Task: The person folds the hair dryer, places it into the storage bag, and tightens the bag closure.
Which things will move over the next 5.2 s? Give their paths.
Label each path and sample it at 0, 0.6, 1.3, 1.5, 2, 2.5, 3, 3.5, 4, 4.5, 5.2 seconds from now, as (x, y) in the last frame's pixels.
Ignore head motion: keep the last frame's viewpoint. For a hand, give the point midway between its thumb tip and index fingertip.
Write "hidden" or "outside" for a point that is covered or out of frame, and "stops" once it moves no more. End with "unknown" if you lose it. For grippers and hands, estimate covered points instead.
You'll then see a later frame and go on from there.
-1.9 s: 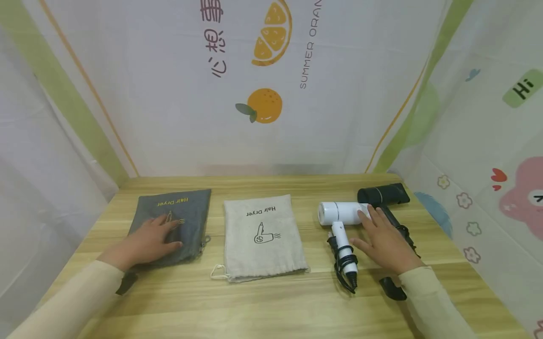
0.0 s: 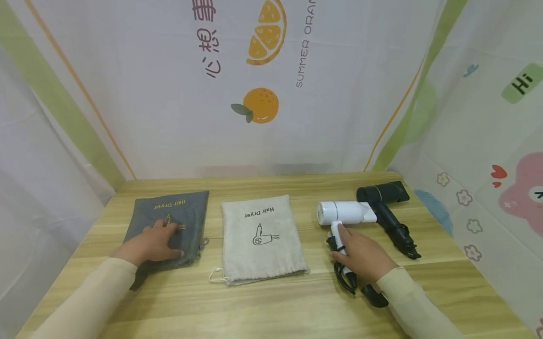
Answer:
white folding hair dryer: (338, 223) (338, 223) (337, 223) (337, 223) (337, 223) (337, 223) (329, 217) (327, 212) (325, 212) (323, 216) (320, 217)
right hand: (332, 240) (331, 242) (330, 242) (329, 242) (330, 241) (332, 240) (332, 236) (334, 232) (342, 228) stops

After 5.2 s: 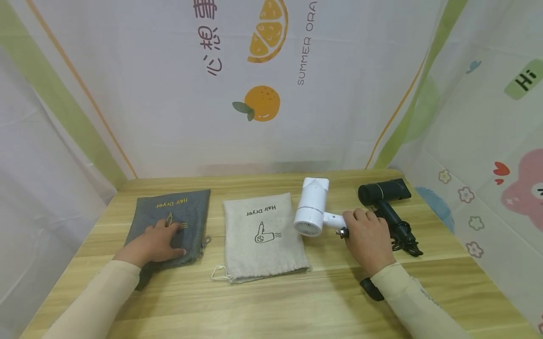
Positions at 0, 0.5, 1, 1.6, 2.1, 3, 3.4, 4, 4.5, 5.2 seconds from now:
white folding hair dryer: (322, 215) (318, 214) (313, 214) (302, 215) (290, 216) (280, 219) (280, 217) (280, 217) (278, 216) (273, 216)
left hand: (178, 241) (178, 242) (178, 241) (178, 241) (177, 241) (178, 241) (178, 242) (186, 235) (221, 225) (262, 231)
right hand: (342, 226) (339, 225) (335, 225) (325, 226) (313, 225) (304, 226) (305, 225) (304, 224) (303, 224) (298, 223)

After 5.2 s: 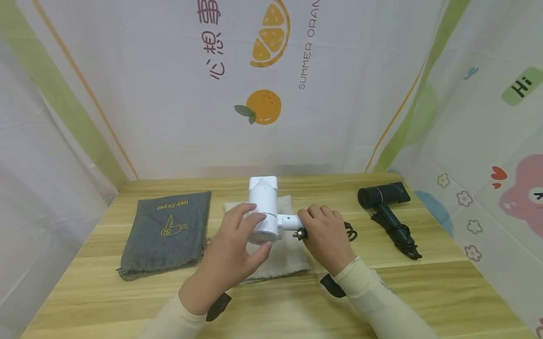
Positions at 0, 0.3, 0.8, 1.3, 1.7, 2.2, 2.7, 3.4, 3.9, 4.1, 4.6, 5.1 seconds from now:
left hand: (263, 233) (270, 231) (272, 228) (272, 223) (269, 222) (267, 222) (266, 221) (263, 224) stops

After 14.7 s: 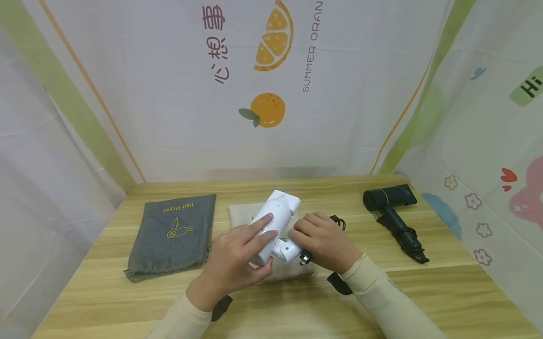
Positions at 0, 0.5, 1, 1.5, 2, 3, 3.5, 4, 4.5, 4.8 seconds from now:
left hand: (268, 245) (271, 249) (273, 253) (266, 254) (262, 252) (262, 253) (262, 252) (263, 251) (254, 250) (242, 245)
right hand: (290, 237) (289, 239) (293, 240) (287, 244) (288, 247) (287, 257) (286, 259) (289, 258) stops

